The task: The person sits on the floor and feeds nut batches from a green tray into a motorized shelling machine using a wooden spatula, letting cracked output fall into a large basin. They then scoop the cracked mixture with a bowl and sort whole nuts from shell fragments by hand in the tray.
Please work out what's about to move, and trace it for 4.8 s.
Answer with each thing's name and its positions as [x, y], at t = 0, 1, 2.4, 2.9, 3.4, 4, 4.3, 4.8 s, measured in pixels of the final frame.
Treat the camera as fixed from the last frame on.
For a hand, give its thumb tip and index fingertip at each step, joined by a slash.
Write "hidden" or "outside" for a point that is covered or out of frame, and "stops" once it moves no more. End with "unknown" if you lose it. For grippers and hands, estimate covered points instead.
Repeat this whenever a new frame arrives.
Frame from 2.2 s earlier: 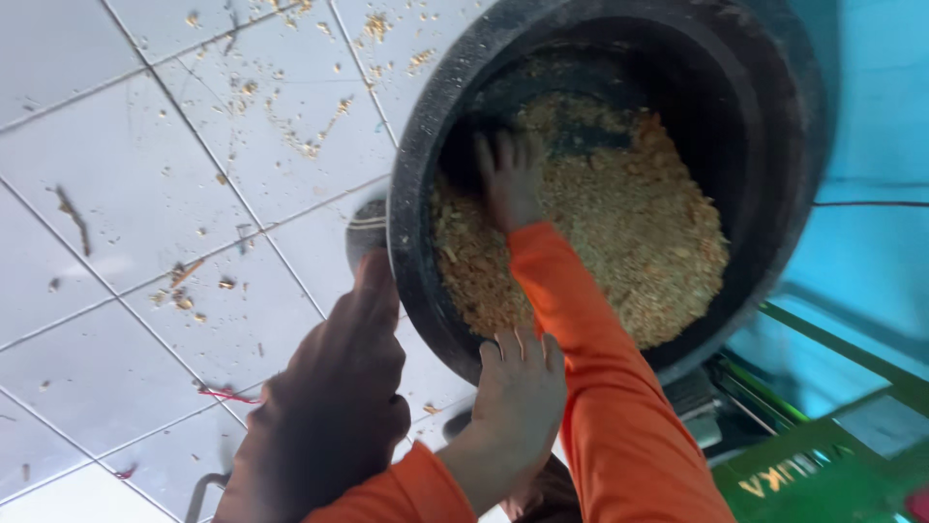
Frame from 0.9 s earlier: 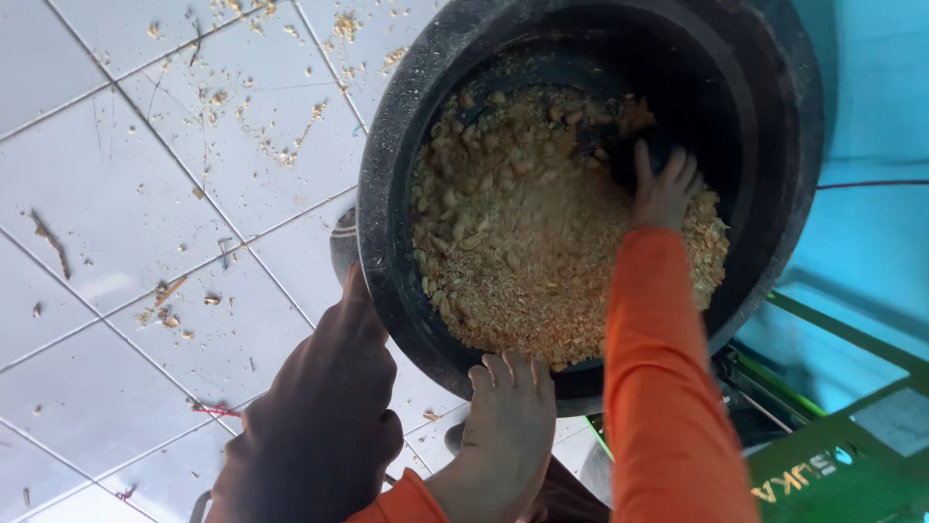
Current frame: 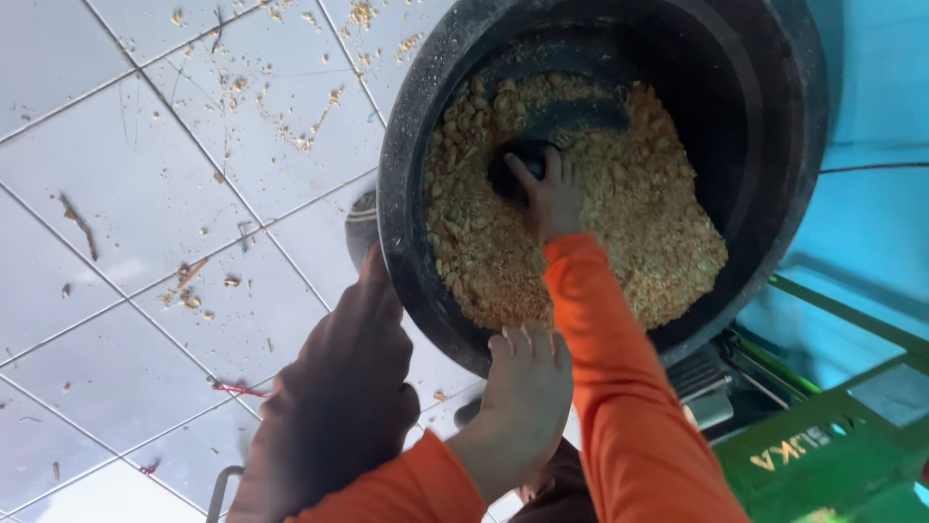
black bowl with red interior: [523, 170] [535, 151] [535, 151] [527, 158] [551, 118] [584, 175] [546, 136] [507, 206]
left hand: [541, 402]/[542, 334] [521, 386]/[513, 335] [545, 392]/[545, 332] [544, 401]/[544, 334] [548, 407]/[543, 337] [546, 389]/[545, 327] [538, 395]/[539, 332] [536, 381]/[542, 324]
right hand: [526, 209]/[510, 153] [462, 96]/[489, 95] outside [528, 172]/[560, 116] [561, 144]/[587, 84] [580, 210]/[611, 148] [531, 173]/[568, 111] [515, 216]/[508, 168]

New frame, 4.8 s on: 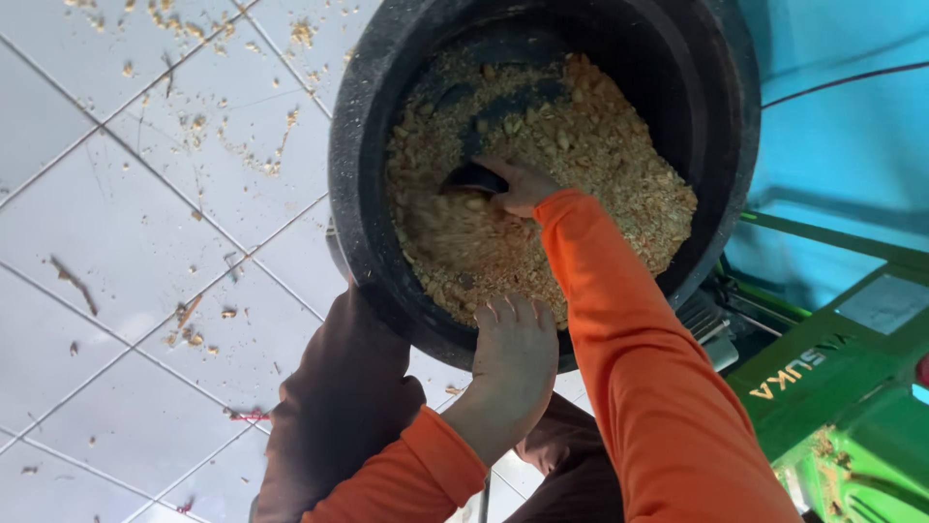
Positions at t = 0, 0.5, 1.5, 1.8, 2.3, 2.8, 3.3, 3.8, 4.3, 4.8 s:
black bowl with red interior: [473, 189] [499, 214] [634, 424] [647, 513] hidden outside outside outside outside outside
left hand: [533, 352]/[529, 297] [527, 353]/[521, 308] [645, 338]/[646, 235] [660, 370]/[666, 277] outside outside outside outside outside outside
right hand: [489, 200]/[475, 155] [523, 188]/[522, 164] [655, 346]/[613, 297] [670, 384]/[631, 313] outside outside outside outside outside outside

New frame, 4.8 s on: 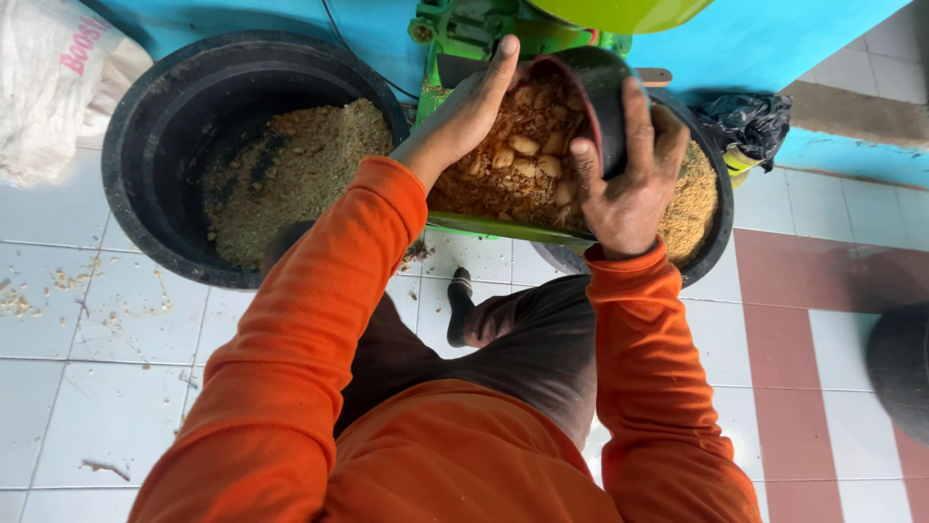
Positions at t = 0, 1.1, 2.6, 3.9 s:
black bowl with red interior: [578, 116] [594, 116] [624, 111] [219, 196]
left hand: [505, 55]/[516, 48] [512, 102]/[518, 86] [534, 125]/[543, 79] [222, 220]/[230, 233]
right hand: [570, 146]/[636, 87] [565, 160]/[634, 92] [615, 215]/[698, 135] [512, 166]/[511, 112]

